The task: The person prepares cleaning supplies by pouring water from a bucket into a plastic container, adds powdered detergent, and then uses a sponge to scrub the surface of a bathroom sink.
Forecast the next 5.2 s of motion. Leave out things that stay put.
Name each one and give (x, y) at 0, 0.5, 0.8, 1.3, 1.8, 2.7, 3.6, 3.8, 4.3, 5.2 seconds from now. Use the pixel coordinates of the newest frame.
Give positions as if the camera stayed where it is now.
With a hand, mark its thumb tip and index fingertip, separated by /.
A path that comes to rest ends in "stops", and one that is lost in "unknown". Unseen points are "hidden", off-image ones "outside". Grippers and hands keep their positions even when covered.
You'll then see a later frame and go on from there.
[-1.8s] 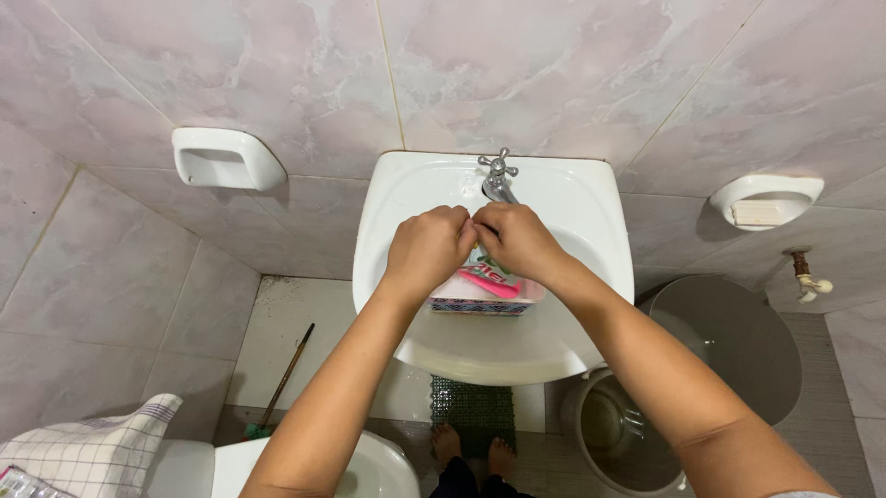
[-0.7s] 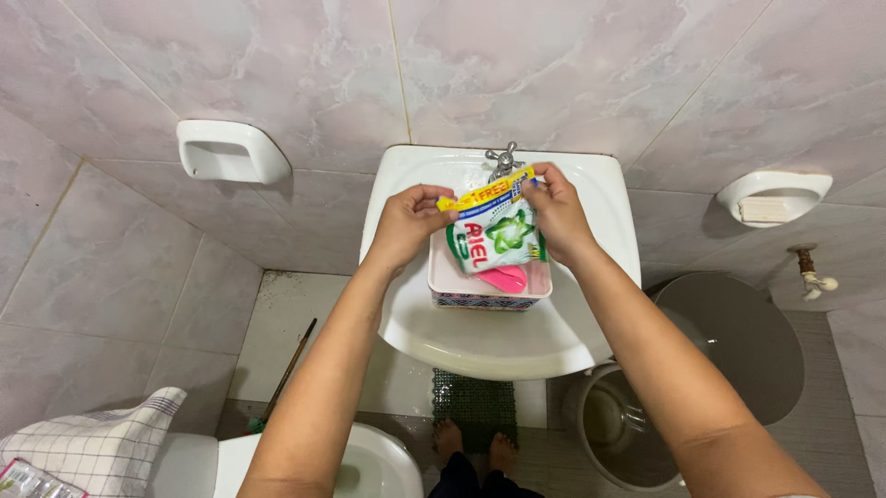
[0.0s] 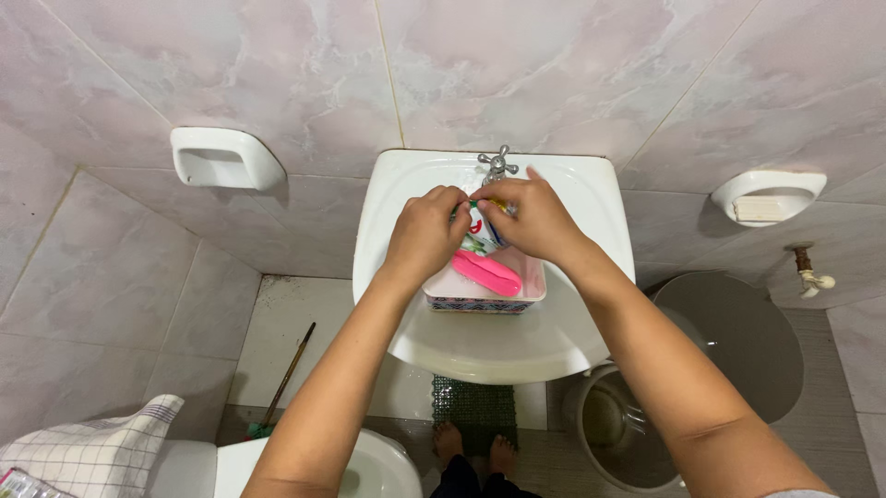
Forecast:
Ariel detergent sachet: (480, 228) (477, 256) (474, 260) (468, 234) (477, 218) (476, 230) (478, 241) (471, 254) (471, 253) (524, 235)
small yellow and blue sachet corner: hidden hidden hidden hidden hidden hidden hidden (475, 202) (549, 163) hidden
left hand: (467, 205)/(464, 201) (476, 207)/(473, 205) (470, 205)/(473, 213) (466, 193)/(470, 197) (473, 198)/(473, 191) (474, 193)/(471, 196) (480, 205)/(478, 204) (482, 215)/(482, 217) (477, 206)/(473, 211) (458, 206)/(466, 206)
right hand: (483, 207)/(478, 195) (486, 207)/(490, 205) (477, 211)/(488, 212) (486, 196)/(483, 196) (490, 193)/(493, 195) (487, 197)/(484, 193) (478, 191)/(478, 192) (477, 198)/(475, 200) (559, 154)/(552, 155) (514, 224)/(516, 203)

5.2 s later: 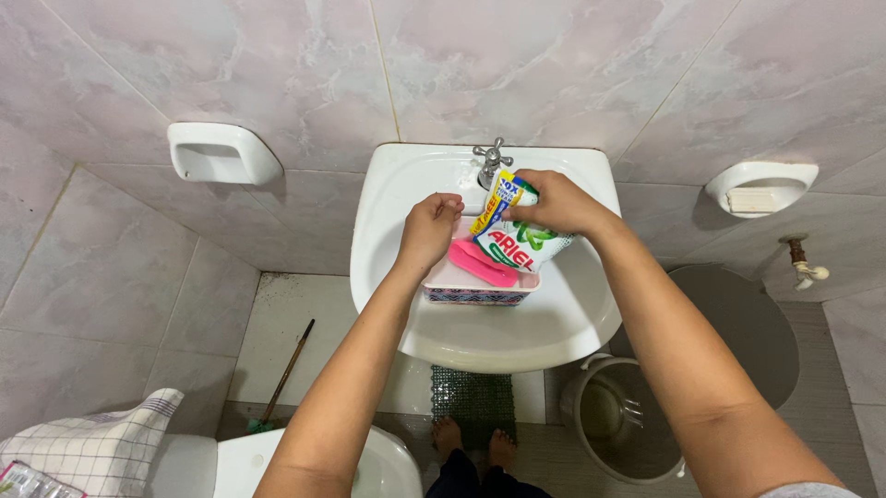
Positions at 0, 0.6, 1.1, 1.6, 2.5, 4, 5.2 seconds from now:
Ariel detergent sachet: (518, 228) (514, 238) (507, 238) (418, 263) (64, 452) outside outside
pink sponge: (483, 264) (483, 264) (483, 264) (483, 264) (483, 264) (483, 264) (463, 248)
left hand: (452, 200)/(460, 201) (457, 215)/(461, 210) (470, 207)/(471, 210) (430, 275)/(429, 240) (123, 382)/(122, 371) outside (439, 265)/(430, 243)
right hand: (507, 217)/(509, 197) (500, 223)/(503, 204) (513, 214)/(509, 194) (449, 186)/(427, 219) (180, 335)/(180, 326) (95, 421)/(108, 417) (463, 254)/(468, 224)

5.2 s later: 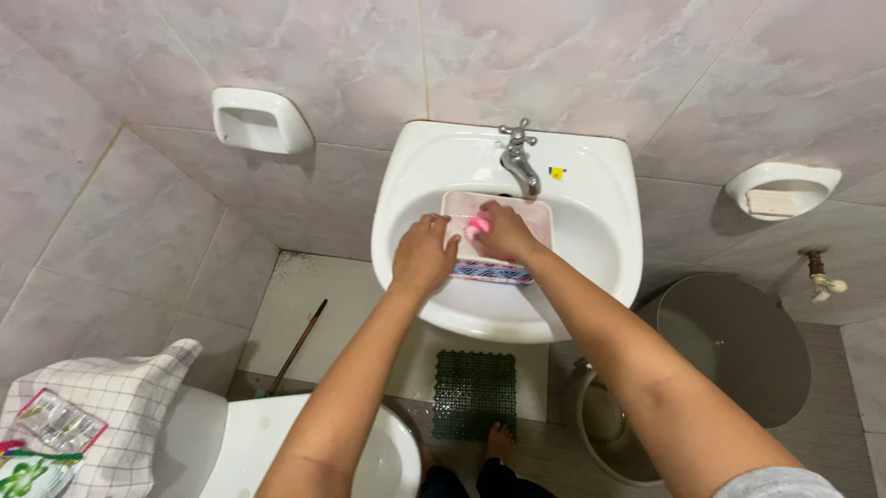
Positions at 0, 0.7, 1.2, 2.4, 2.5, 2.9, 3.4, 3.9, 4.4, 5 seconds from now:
pink sponge: (478, 227) (470, 235) hidden (479, 250) (485, 248) (502, 265) (488, 249) (475, 234) (482, 248) (527, 232)
left hand: (455, 238)/(447, 218) (463, 244)/(467, 229) (464, 234)/(469, 222) (464, 237)/(465, 218) (464, 237)/(465, 218) (466, 241)/(465, 219) (467, 244)/(466, 225) (468, 238)/(469, 216) (467, 237)/(470, 221) (518, 284)/(521, 271)
right hand: (476, 236)/(484, 208) (459, 249)/(457, 236) (470, 262)/(469, 256) (487, 270)/(473, 258) (504, 273)/(501, 258) (465, 270)/(475, 267) (466, 265)/(475, 258) (473, 252)/(476, 245) (481, 268)/(471, 251) (541, 245)/(539, 243)

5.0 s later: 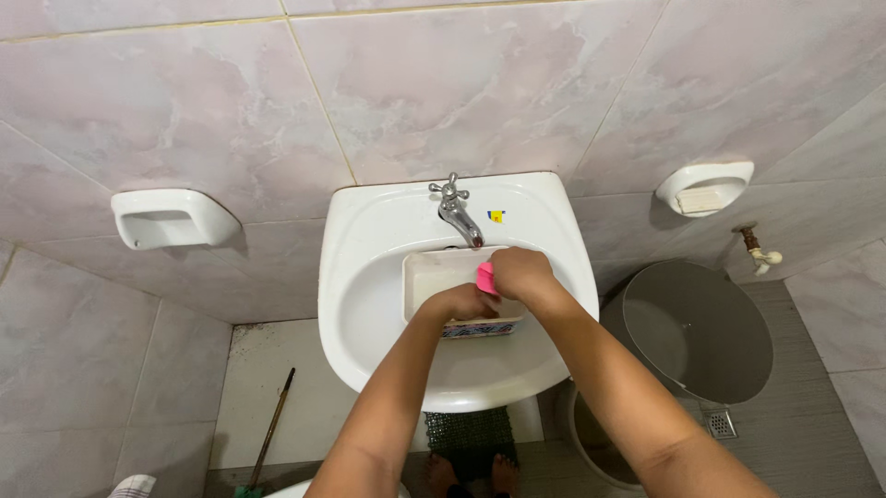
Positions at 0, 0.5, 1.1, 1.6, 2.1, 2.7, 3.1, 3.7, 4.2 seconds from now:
pink sponge: (487, 278) (487, 273) (488, 272) (482, 273) (481, 271) (471, 275) (442, 284) (427, 266) (415, 268)
patterned rectangular plastic container: (462, 290) (462, 290) (462, 290) (462, 290) (462, 290) (462, 290) (462, 290) (460, 289) (433, 298)
left hand: (491, 320)/(492, 303) (482, 320)/(485, 310) (477, 319)/(483, 308) (450, 320)/(448, 303) (450, 314)/(437, 293) (450, 300)/(451, 298) (416, 282)/(416, 271) (420, 295)/(417, 280) (383, 288)/(388, 278)
right hand: (504, 282)/(503, 279) (504, 277)/(501, 268) (492, 278)/(498, 267) (489, 280)/(493, 266) (486, 280)/(490, 259) (479, 283)/(481, 266) (453, 293)/(455, 275) (439, 293)/(441, 256) (433, 293)/(428, 258)

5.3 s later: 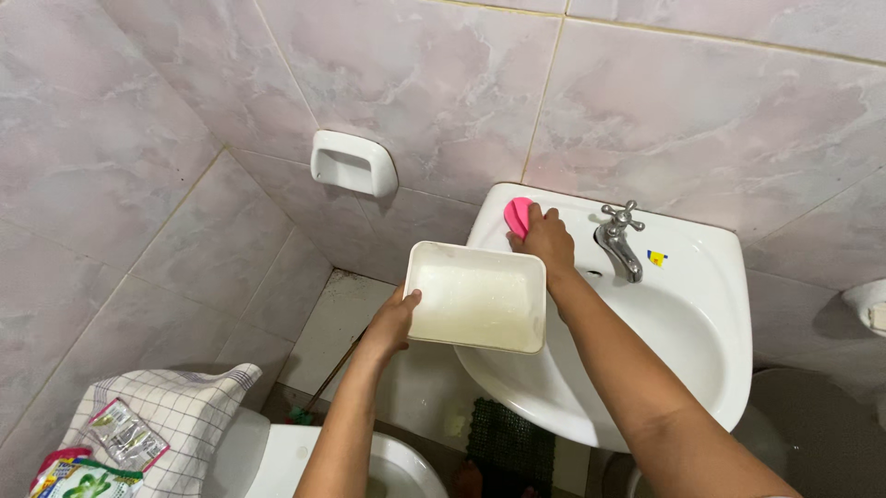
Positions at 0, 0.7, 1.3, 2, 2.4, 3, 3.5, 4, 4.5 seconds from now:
pink sponge: (518, 216) (518, 211) (467, 278) (468, 261) (468, 263) (488, 186) (467, 296) (472, 276) (514, 204)
patterned rectangular plastic container: (475, 297) (464, 298) (384, 297) (360, 303) (369, 297) (381, 290) (377, 283) (382, 282) (386, 278)
left hand: (416, 293)/(415, 280) (413, 320)/(396, 294) (345, 335)/(326, 304) (320, 345)/(326, 325) (324, 339)/(335, 319) (336, 332)/(350, 317) (334, 326)/(336, 309) (340, 325)/(335, 302) (344, 320)/(351, 304)
right hand: (510, 238)/(532, 211) (508, 230)/(531, 207) (467, 299)/(466, 263) (469, 280)/(488, 244) (469, 284)/(473, 245) (485, 207)/(497, 178) (469, 314)/(467, 275) (477, 269)/(488, 234) (505, 224)/(527, 187)

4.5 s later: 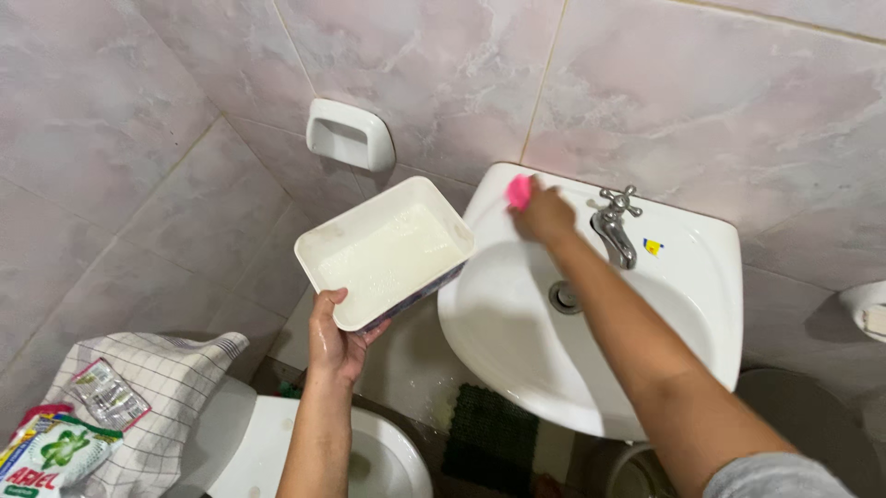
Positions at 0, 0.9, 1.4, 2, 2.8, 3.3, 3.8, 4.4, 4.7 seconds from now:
pink sponge: (519, 192) (508, 213) (486, 197) (524, 175) (474, 256) (530, 344) (555, 314) (535, 294) (564, 334)
patterned rectangular plastic container: (385, 253) (409, 251) (418, 262) (376, 281) (359, 287) (390, 290) (378, 287) (404, 290) (419, 285)
left hand: (340, 291)/(348, 278) (369, 291)/(364, 279) (376, 300)/(359, 274) (336, 322)/(326, 299) (315, 330)/(333, 309) (350, 329)/(363, 309) (338, 331)/(348, 308) (364, 327)/(376, 310) (377, 318)/(384, 304)
right hand: (508, 212)/(533, 177) (505, 230)/(526, 203) (485, 214)/(500, 186) (513, 193)/(543, 162) (466, 279)/(487, 243) (526, 369)/(530, 342) (549, 332)/(571, 296) (533, 315)/(545, 282) (561, 354)/(570, 324)

